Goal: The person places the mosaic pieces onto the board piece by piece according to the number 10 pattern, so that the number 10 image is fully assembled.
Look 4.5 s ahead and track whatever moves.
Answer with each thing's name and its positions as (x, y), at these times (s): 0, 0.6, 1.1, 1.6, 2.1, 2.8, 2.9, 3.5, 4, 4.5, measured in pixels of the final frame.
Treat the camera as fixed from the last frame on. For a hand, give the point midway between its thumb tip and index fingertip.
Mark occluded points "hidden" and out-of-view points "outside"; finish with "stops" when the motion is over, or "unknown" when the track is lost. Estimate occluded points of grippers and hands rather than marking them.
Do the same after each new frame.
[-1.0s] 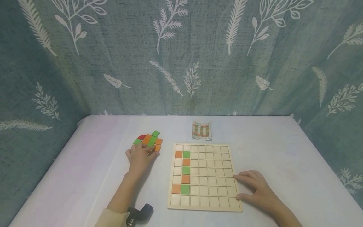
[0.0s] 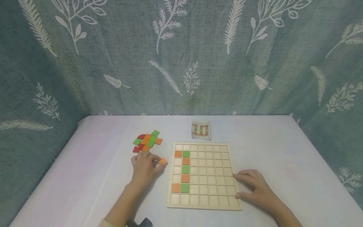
orange square tile: (163, 161) (178, 172) (194, 189) stops
red quarter-circle tile: (139, 163) (139, 163) (139, 163) (139, 163) (139, 163) (139, 163) (139, 163) (139, 163) (146, 166) (151, 171)
left hand: (159, 162) (174, 173) (188, 188) (190, 189) (189, 189) (173, 182) (169, 180) (136, 164) (140, 166) (148, 170)

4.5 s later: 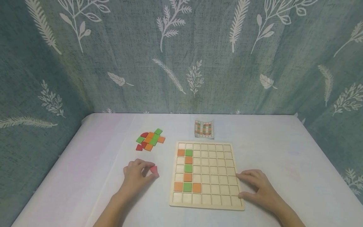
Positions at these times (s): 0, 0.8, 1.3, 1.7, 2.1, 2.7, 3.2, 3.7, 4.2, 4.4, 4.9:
red quarter-circle tile: (154, 170) (156, 172) (166, 177) (174, 181) (189, 184) (203, 187) (207, 188) stops
left hand: (150, 168) (153, 172) (163, 177) (172, 182) (186, 184) (201, 187) (204, 187) (196, 176) (175, 157) (167, 153) (148, 148)

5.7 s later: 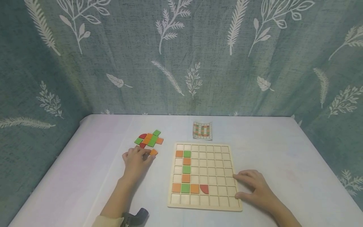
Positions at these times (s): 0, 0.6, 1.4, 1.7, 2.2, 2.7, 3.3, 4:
orange square tile: (154, 153) (165, 155) (197, 176) (205, 186) (211, 189) (214, 190) stops
left hand: (149, 154) (160, 157) (191, 177) (199, 186) (205, 189) (208, 189) (195, 182) (158, 160)

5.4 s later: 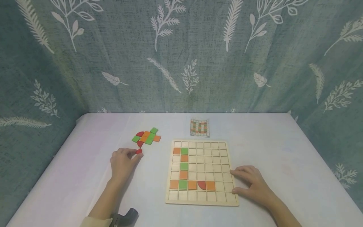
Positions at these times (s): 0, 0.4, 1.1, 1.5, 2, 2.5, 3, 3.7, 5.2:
red quarter-circle tile: (139, 151) (145, 153) (156, 156) (166, 160) (178, 167) (194, 175) (209, 182) (220, 185) (219, 185)
left hand: (135, 152) (141, 155) (152, 158) (161, 161) (174, 169) (190, 176) (205, 183) (216, 187) (170, 173)

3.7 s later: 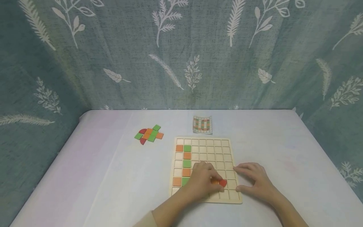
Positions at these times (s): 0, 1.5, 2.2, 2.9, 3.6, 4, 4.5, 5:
green square tile: (152, 138) (152, 138) (152, 138) (152, 138) (156, 146) (162, 154) (174, 162) (191, 168)
left hand: (219, 184) (173, 170) (155, 145) (149, 139) (151, 146) (156, 155) (169, 163) (186, 170)

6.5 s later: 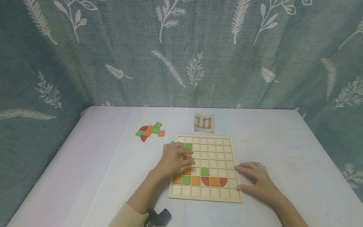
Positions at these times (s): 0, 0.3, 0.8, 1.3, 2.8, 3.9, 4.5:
orange square tile: (162, 133) (162, 133) (162, 133) (164, 138) (201, 155) (205, 163) (204, 163)
left hand: (189, 158) (174, 144) (158, 133) (159, 137) (196, 155) (198, 158) (171, 140)

